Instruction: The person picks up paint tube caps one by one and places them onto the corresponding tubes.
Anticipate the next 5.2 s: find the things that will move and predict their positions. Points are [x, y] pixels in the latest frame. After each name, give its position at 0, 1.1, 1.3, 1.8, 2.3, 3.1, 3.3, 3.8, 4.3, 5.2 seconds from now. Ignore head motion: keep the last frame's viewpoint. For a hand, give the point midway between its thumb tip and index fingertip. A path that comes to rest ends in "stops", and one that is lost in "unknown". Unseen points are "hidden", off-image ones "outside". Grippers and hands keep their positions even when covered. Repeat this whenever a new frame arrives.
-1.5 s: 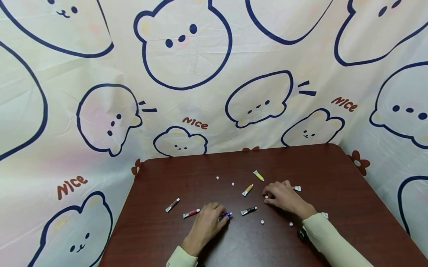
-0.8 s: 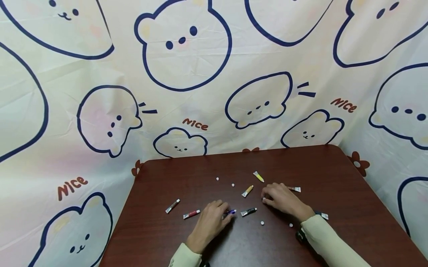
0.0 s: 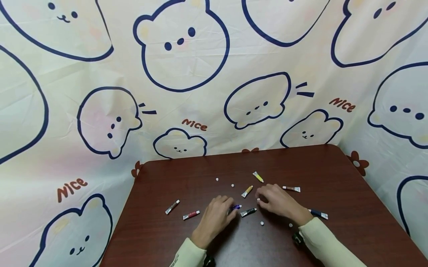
small white tube cap: [259, 200] [255, 199] [254, 200] [251, 202] [250, 204] stops
left hand: [231, 209] [234, 206] [234, 207] [235, 207] [236, 207] stops
right hand: [253, 201] [249, 201] [249, 202] [246, 205] stops

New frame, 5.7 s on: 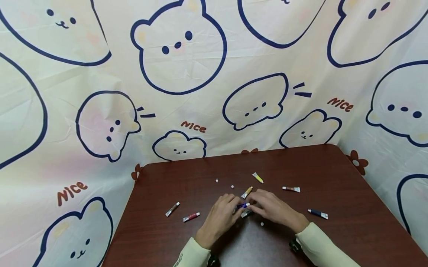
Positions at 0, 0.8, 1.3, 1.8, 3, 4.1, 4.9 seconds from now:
purple paint tube: [242, 206] [242, 206] [243, 206] [243, 207] [233, 214] [229, 217] [233, 214]
small white tube cap: [248, 205] [248, 204] [248, 205] [248, 206] [238, 212] [233, 215] hidden
left hand: [239, 207] [240, 207] [240, 207] [240, 209] [229, 214] [224, 218] [232, 212]
right hand: [243, 207] [244, 207] [243, 207] [244, 208] [259, 211] [271, 217] [277, 219]

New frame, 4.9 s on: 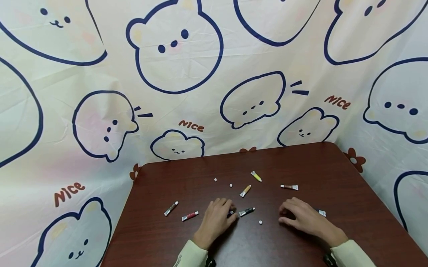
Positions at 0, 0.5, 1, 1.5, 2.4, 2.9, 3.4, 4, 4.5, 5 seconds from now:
small white tube cap: hidden hidden hidden hidden [283, 207] [277, 205] [273, 204] [269, 203] [266, 204] [261, 206]
left hand: [230, 211] [238, 209] [243, 208] [245, 208] [244, 208] [244, 207] [245, 207] [246, 208] stops
right hand: [275, 217] [278, 220] [283, 222] [283, 221] [278, 209] [272, 207] [268, 205] [263, 204] [260, 205] [256, 208]

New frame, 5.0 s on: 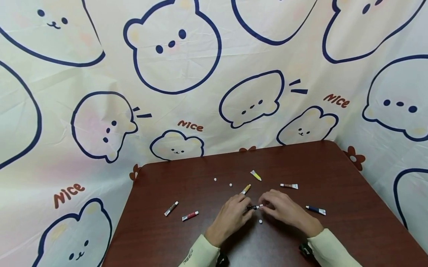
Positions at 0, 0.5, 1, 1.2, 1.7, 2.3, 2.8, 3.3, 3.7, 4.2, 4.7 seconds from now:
black paint tube: [253, 208] [253, 208] [252, 207] [252, 206] [252, 207] [251, 207] [252, 207] [251, 207] [252, 207] [248, 206] [233, 198]
small white tube cap: [261, 205] [258, 207] [257, 205] [257, 205] [257, 206] [255, 206] [256, 206] [256, 205] [256, 206] [253, 205] [237, 197]
left hand: [249, 208] [249, 209] [248, 207] [248, 207] [248, 208] [246, 208] [247, 208] [248, 207] [248, 208] [244, 206] [229, 200]

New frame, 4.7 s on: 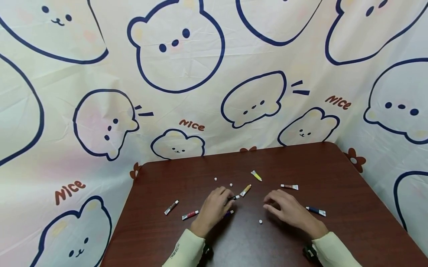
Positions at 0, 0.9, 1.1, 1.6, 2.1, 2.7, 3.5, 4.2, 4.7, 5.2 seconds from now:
black paint tube: [233, 198] [222, 199] stops
small white tube cap: [237, 197] [226, 197] stops
dark blue paint tube: [316, 211] [316, 211] [316, 211] [316, 211] [316, 211] [316, 211] [316, 211] [316, 209] [312, 206] [306, 203]
left hand: [229, 199] [218, 199] [218, 199] [218, 199] [217, 190] [216, 181] [212, 179] [211, 180] [211, 182] [216, 184]
right hand: [260, 206] [276, 205] [280, 204] [287, 204] [292, 205] [300, 207] [302, 210] [304, 211] [301, 209] [296, 206]

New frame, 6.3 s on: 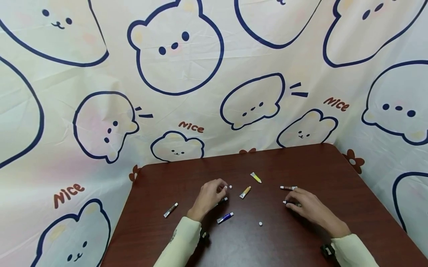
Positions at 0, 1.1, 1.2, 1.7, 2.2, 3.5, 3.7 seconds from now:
dark blue paint tube: [290, 202] [275, 200] [274, 200] [267, 200] [264, 199] [257, 201] [257, 201]
small white tube cap: [226, 188] [235, 192] [236, 193] [240, 195] [243, 196] [249, 201] [249, 201]
left hand: [222, 188] [232, 194] [233, 195] [237, 197] [240, 198] [245, 201] [245, 201]
right hand: [282, 204] [267, 201] [266, 202] [259, 201] [255, 202] [249, 203] [249, 203]

